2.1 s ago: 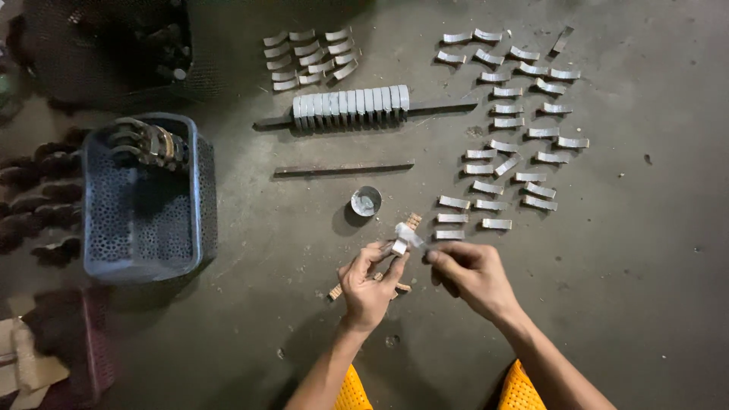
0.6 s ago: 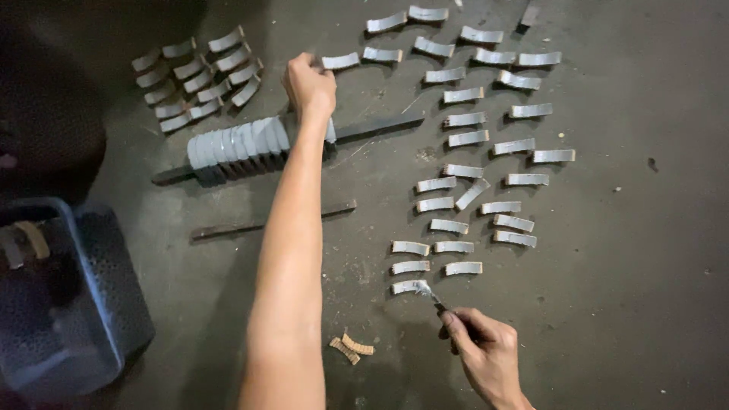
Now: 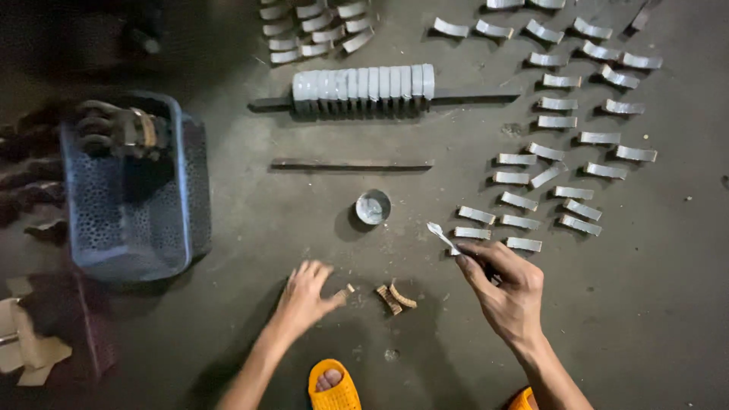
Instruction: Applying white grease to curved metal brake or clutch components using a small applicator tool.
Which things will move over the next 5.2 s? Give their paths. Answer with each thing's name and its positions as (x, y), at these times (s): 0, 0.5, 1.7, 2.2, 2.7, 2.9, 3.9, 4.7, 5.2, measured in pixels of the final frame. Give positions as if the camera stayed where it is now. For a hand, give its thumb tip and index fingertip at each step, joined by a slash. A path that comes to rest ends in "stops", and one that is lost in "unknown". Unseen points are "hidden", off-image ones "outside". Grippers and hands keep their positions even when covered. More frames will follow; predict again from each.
thin metal applicator tool: (449, 243) (438, 249) (447, 245) (443, 267) (437, 273) (457, 258) (434, 245) (440, 264) (450, 258)
curved brake lining: (341, 295) (357, 250) (400, 221) (408, 267) (419, 270) (417, 265) (424, 299) (411, 260) (412, 259)
left hand: (340, 294)/(332, 268) (362, 267)/(359, 260) (397, 235)/(390, 224) (399, 282)/(387, 266) (421, 291)/(395, 291) (416, 286)/(393, 289) (420, 276)/(427, 252) (407, 274)/(392, 270) (409, 275)/(393, 273)
right hand: (463, 258)/(461, 241) (455, 268)/(451, 267) (463, 267)/(463, 256) (458, 287)/(453, 296) (453, 287)/(451, 301) (477, 280)/(475, 282) (446, 273)/(442, 263) (461, 283)/(460, 267) (470, 277)/(466, 272)

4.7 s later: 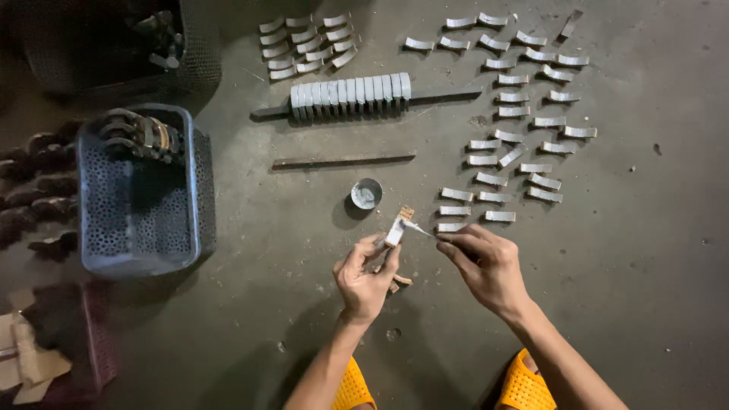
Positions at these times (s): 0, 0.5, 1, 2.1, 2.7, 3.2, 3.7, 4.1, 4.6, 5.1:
thin metal applicator tool: (424, 232) (433, 231) (446, 212) (439, 235) (420, 227) (428, 233) (413, 246) (429, 232) (440, 227) (402, 231)
curved brake lining: (399, 227) (399, 226) (412, 230) (421, 33) stops
curved brake lining: (393, 287) (393, 287) (393, 287) (393, 287) (393, 259) (389, 252) (393, 239) (398, 239) (405, 244) (409, 275)
left hand: (397, 248)/(383, 245) (399, 249)/(384, 249) (406, 254)/(393, 250) (387, 94)/(376, 98) (390, 266)/(391, 249) (378, 263)/(375, 251) (394, 262)/(382, 253) (400, 260)/(384, 259) (403, 265)/(387, 263) (403, 254)/(412, 238)
right hand: (444, 246)/(442, 232) (451, 243)/(448, 242) (463, 226)/(458, 229) (456, 249)/(455, 243) (434, 242)/(432, 230) (439, 246)/(443, 230) (430, 259)/(427, 270) (451, 246)/(449, 249) (458, 243)/(455, 239) (421, 254)/(416, 243)

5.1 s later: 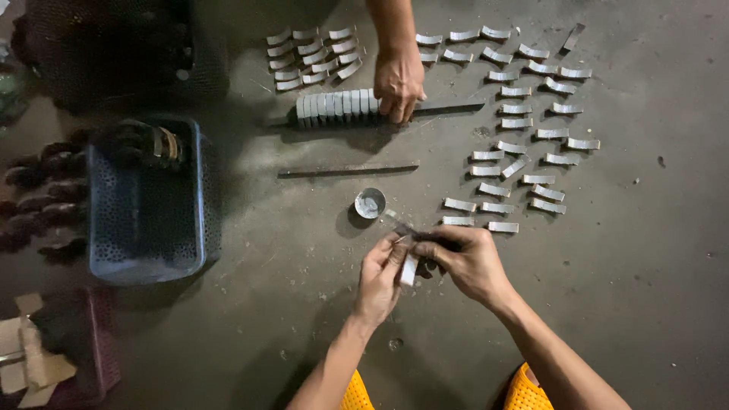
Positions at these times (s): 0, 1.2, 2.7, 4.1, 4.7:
thin metal applicator tool: (404, 227) (432, 237) (413, 288) (401, 210) (393, 227)
curved brake lining: (410, 268) (400, 230) (506, 21) (505, 35) (505, 35)
left hand: (405, 249)/(414, 234) (396, 252)/(382, 252) (473, 44)/(469, 34) (381, 231)/(354, 189) (376, 238)/(362, 195)
right hand: (422, 249)/(418, 239) (453, 255)/(451, 255) (428, 300)/(428, 306) (419, 219)/(422, 214) (402, 228)/(403, 233)

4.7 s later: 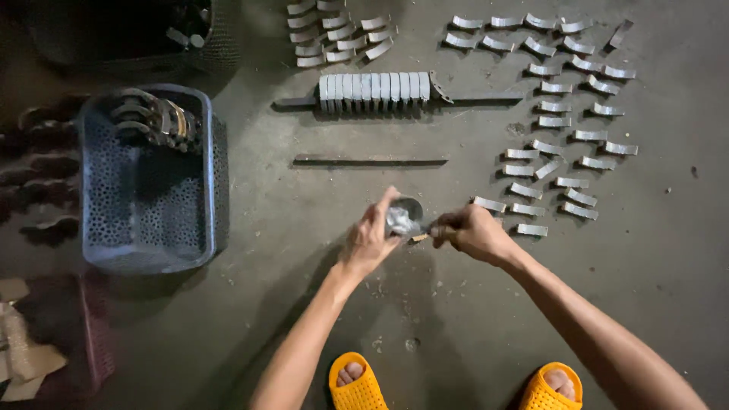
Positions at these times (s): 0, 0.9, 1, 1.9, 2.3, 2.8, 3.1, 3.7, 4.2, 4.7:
thin metal applicator tool: (424, 229) (406, 211) (408, 212) (407, 207) (410, 211) (423, 203) (416, 244) (430, 248) (475, 207) (444, 212)
curved brake lining: (419, 237) (419, 237) (424, 242) (408, 242) (408, 233) (391, 231) (404, 243) (418, 248) (417, 261) (441, 262)
small round grease cup: (402, 218) (384, 200) stops
left hand: (400, 237)/(393, 192) (421, 252)/(412, 228) (420, 249)/(414, 233) (412, 259)/(386, 231) (409, 251)/(397, 242) (388, 247)/(379, 240) (401, 260)/(387, 252) (413, 264)/(397, 267) (394, 254)/(397, 241) (425, 276)/(415, 253)
right hand: (434, 231)/(434, 236) (424, 220)/(427, 212) (425, 220)/(428, 212) (421, 220)/(422, 203) (422, 221)/(423, 205) (440, 218)/(435, 217) (435, 258)/(434, 275) (448, 261)/(446, 258) (484, 233)/(478, 227) (453, 242)/(450, 233)

